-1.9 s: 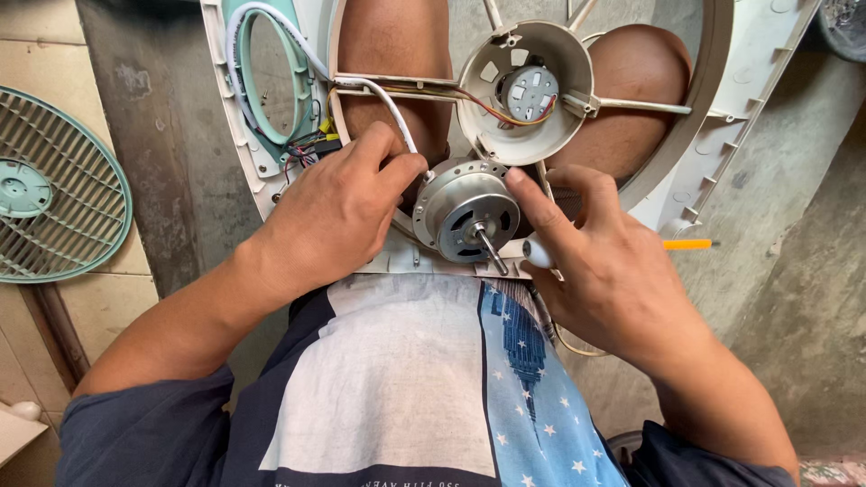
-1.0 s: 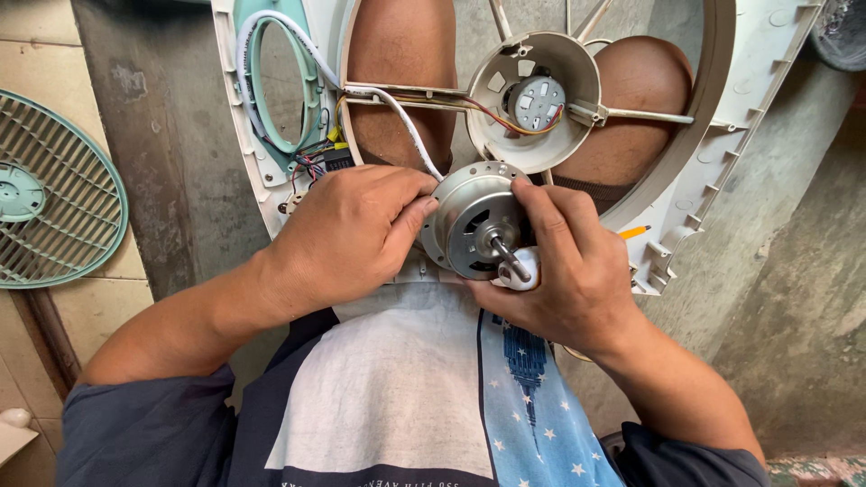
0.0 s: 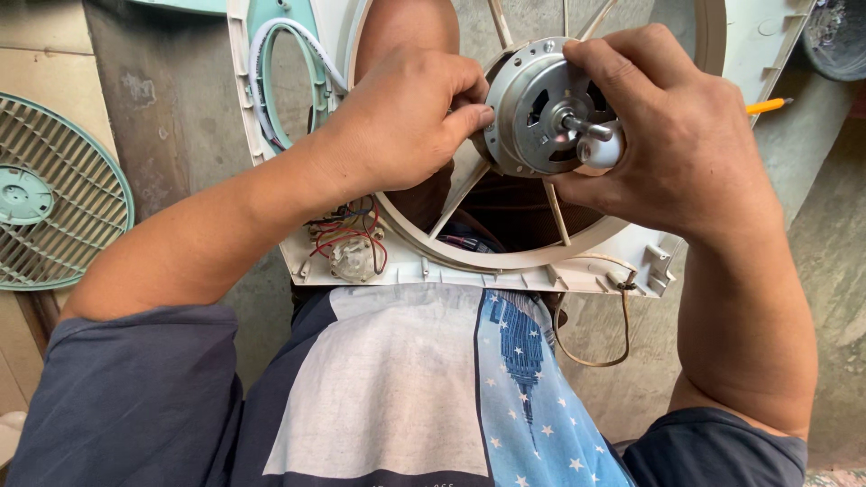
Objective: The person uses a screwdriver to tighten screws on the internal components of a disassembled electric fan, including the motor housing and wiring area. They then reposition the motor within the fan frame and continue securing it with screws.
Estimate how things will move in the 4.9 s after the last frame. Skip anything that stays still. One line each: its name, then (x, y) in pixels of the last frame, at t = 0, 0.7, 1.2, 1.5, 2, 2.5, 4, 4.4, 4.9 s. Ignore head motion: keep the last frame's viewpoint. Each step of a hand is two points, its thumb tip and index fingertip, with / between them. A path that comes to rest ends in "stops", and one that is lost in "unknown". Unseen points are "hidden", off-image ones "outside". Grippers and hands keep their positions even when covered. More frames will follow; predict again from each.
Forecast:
silver fan motor: (548, 112) (542, 115) (546, 118) (548, 126) (545, 126) (546, 126) (559, 126) stops
white and orange screwdriver: (602, 145) (622, 181) (584, 170) (586, 172) (583, 171) (583, 168) (671, 148) (658, 145) (644, 142)
left hand: (488, 111)/(479, 107) (432, 71)/(433, 57) (422, 108)/(429, 100) (413, 107)/(425, 109) (414, 109)/(420, 110) (432, 107)/(428, 89) (534, 186)/(565, 64) stops
right hand: (563, 165)/(574, 46) (548, 200)/(617, 59) (545, 179)/(588, 64) (544, 185)/(592, 74) (547, 190)/(589, 76) (548, 183)/(589, 67) (628, 153)/(640, 109) (619, 143)/(625, 111) (601, 146)/(613, 111)

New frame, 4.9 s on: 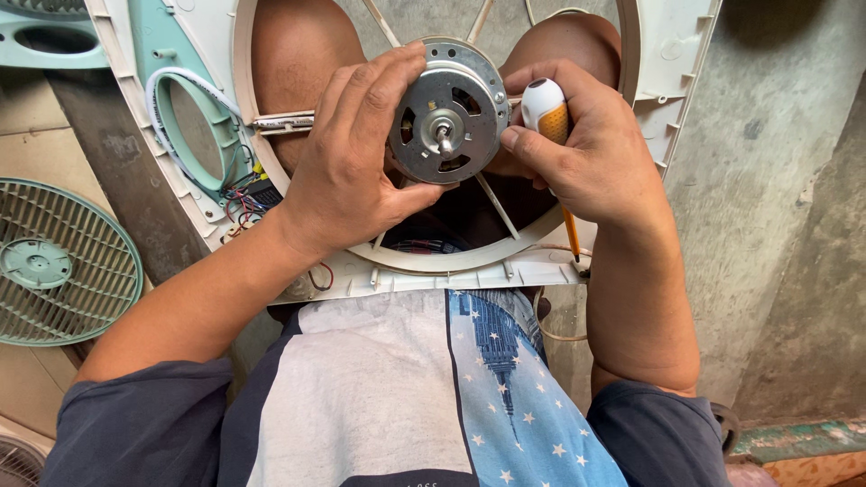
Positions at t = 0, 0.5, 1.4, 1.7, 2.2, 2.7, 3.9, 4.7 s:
silver fan motor: (445, 116) (456, 116) (470, 118) (469, 116) (443, 111) (461, 127) (459, 120) (459, 120)
white and orange screwdriver: (548, 119) (549, 118) (544, 120) (543, 118) (540, 124) (470, 167) (652, 149) (462, 291)
white plastic fan frame: (441, 106) (447, 112) (456, 108) (457, 109) (433, 105) (447, 125) (455, 109) (455, 109)
left hand: (447, 184)/(421, 64) (404, 174)/(385, 92) (386, 109)/(386, 117) (384, 106)/(385, 115) (325, 102)/(335, 84) (160, 111)/(159, 106) (101, 106)/(84, 106) (417, 265)/(400, 250)
right hand: (503, 132)/(509, 92) (505, 132)/(511, 94) (508, 128)/(504, 103) (504, 125)/(502, 101) (504, 139)/(510, 65) (442, 210)/(425, 85) (557, 164)/(638, 47) (413, 283)/(423, 258)

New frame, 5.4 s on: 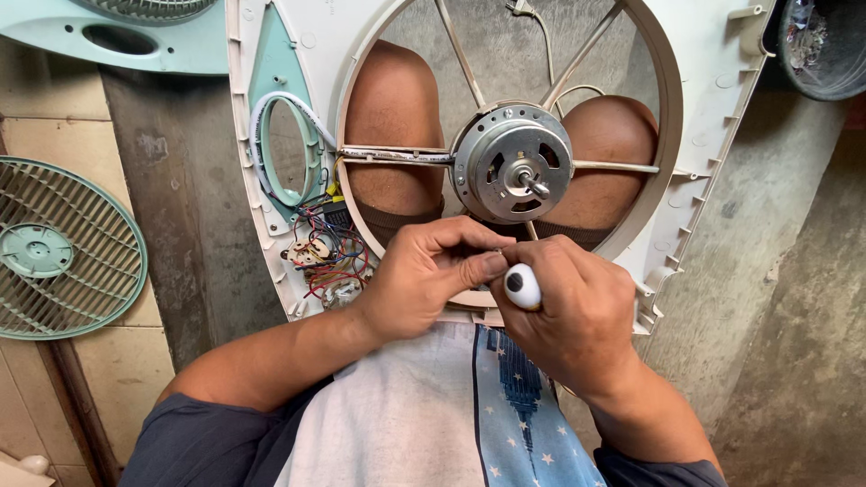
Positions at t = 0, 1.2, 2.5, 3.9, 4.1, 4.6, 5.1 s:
white and orange screwdriver: (524, 287) (655, 184) (829, 161) (711, 86) (694, 98) (652, 130) (542, 141)
left hand: (495, 263)/(512, 249) (468, 77)/(472, 73) (467, 136)/(471, 133) (481, 122)/(500, 102) (483, 124)/(504, 102) (479, 124)/(499, 107) (476, 118)/(499, 102)
right hand: (494, 262)/(510, 256) (586, 176)/(621, 128) (747, 167)/(816, 101) (653, 113)/outside (619, 131)/(741, 5) (578, 144)/(670, 60) (546, 163)/(584, 119)

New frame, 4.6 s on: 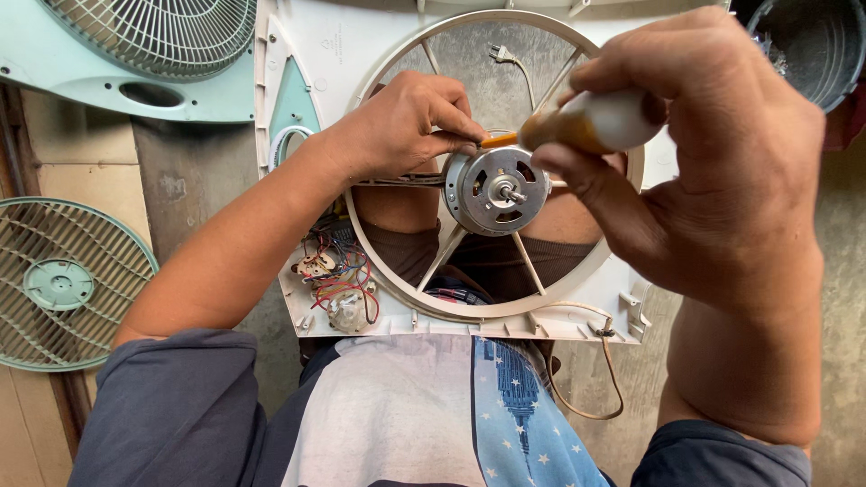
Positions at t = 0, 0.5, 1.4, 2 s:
white and orange screwdriver: (589, 124) (512, 145) (533, 140) (513, 154)
right hand: (539, 143)/(588, 71) (518, 162)/(542, 125) (529, 178)/(585, 119) (516, 190)/(543, 124)

